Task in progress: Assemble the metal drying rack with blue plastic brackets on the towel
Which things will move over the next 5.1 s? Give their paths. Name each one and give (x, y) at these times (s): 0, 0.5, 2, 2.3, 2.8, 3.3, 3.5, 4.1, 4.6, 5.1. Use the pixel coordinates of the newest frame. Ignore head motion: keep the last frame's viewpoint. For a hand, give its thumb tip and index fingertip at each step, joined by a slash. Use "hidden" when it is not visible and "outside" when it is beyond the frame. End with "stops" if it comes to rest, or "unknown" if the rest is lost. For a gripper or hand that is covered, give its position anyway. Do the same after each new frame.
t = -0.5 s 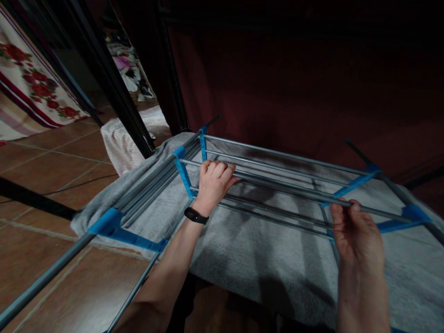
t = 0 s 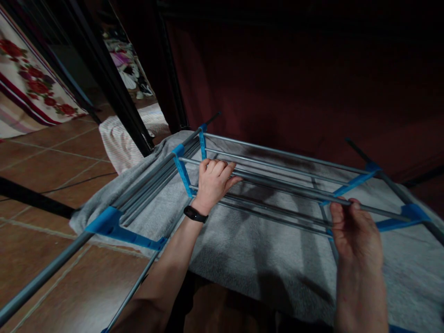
right hand: (351, 207)/(355, 211) (351, 206)/(354, 210) (362, 208)/(353, 202) (367, 209)/(360, 204) (359, 208)/(362, 207) (356, 209)/(365, 216) (358, 208)/(363, 212) (371, 210)/(370, 206) (369, 209)/(370, 208) (368, 209)/(372, 211)

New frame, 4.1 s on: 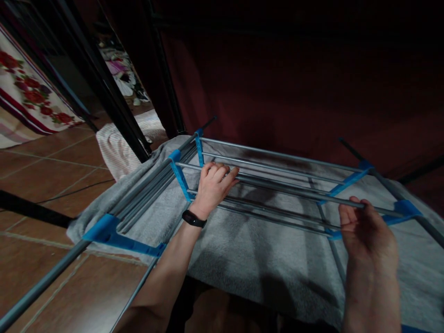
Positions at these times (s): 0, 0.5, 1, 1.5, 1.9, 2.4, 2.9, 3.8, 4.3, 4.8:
grey metal crossbar rod: (276, 187) (275, 187) (275, 187) (276, 187) (276, 186) (279, 187) (285, 188) (291, 189) stops
left hand: (236, 182)/(238, 170) (235, 181)/(236, 172) (235, 180)/(235, 174) (235, 180)/(234, 174) (235, 182)/(237, 171) (233, 180)/(238, 170) (232, 179)/(233, 173) (239, 180)/(234, 179) stops
right hand: (365, 207)/(364, 203) (364, 206)/(364, 205) (363, 207)/(367, 208) (364, 207)/(366, 206) (364, 207)/(364, 204) (357, 205)/(364, 211) (356, 203)/(360, 210) (346, 201)/(351, 208) (347, 200)/(349, 204) (347, 202)/(352, 208)

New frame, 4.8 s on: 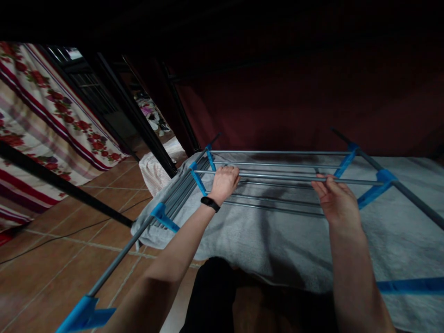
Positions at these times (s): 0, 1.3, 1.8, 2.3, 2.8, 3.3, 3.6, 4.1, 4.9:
grey metal crossbar rod: (283, 178) (282, 175) (280, 177) (267, 174) (265, 174) (264, 174) (264, 175) (263, 174) (268, 176)
left hand: (239, 177)/(237, 177) (242, 159)/(237, 163) (243, 177)/(236, 177) (233, 177)/(230, 171) (235, 178)/(233, 171) (235, 178)/(232, 172) (234, 177)/(230, 175) (236, 178)/(232, 173) (236, 176)/(231, 177)

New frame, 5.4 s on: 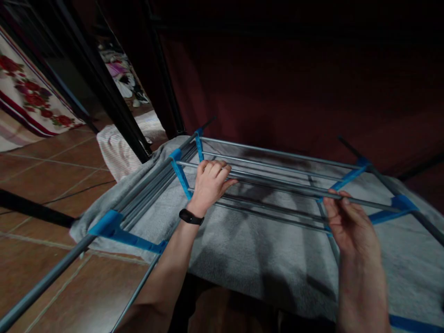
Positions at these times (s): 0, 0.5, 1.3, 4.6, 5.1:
right hand: (342, 202)/(347, 201) (336, 199)/(340, 198) (338, 198)/(340, 198) (341, 198)/(341, 198) (355, 199)/(352, 197)

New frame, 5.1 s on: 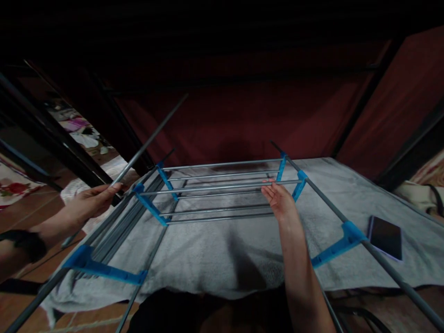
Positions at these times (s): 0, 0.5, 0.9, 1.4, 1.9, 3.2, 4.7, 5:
grey metal rod: hidden hidden (194, 153) (236, 194) (219, 236) stops
right hand: (272, 183)/(272, 183) (275, 182)/(275, 183) (276, 182)/(275, 182) (278, 184)/(277, 183) (284, 192)/(276, 190) (275, 189)/(280, 189) (273, 187)/(277, 189) (277, 183)/(279, 184)

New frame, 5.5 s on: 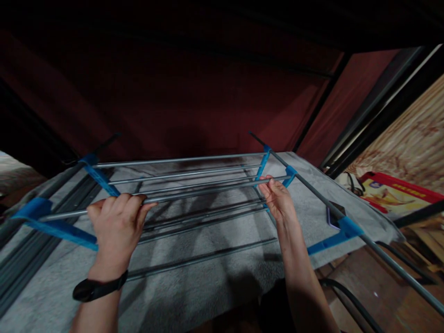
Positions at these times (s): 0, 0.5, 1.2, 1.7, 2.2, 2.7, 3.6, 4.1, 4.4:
grey metal crossbar rod: (196, 191) (196, 192) (193, 191) (212, 192) (214, 192) (193, 192) stops
grey metal rod: (200, 257) (200, 257) (200, 257) (201, 267) (192, 257) (182, 255) (185, 230) stops
left hand: (149, 202)/(144, 203) (155, 204)/(146, 199) (155, 207)/(152, 196) (156, 207)/(154, 198) (155, 208)/(156, 199) (156, 206)/(154, 199) stops
right hand: (269, 180)/(270, 180) (268, 183)/(268, 180) (215, 241)/(213, 242) (207, 267)/(201, 269) (205, 257)/(196, 254) (203, 251)/(196, 248) (207, 224)/(199, 220) stops

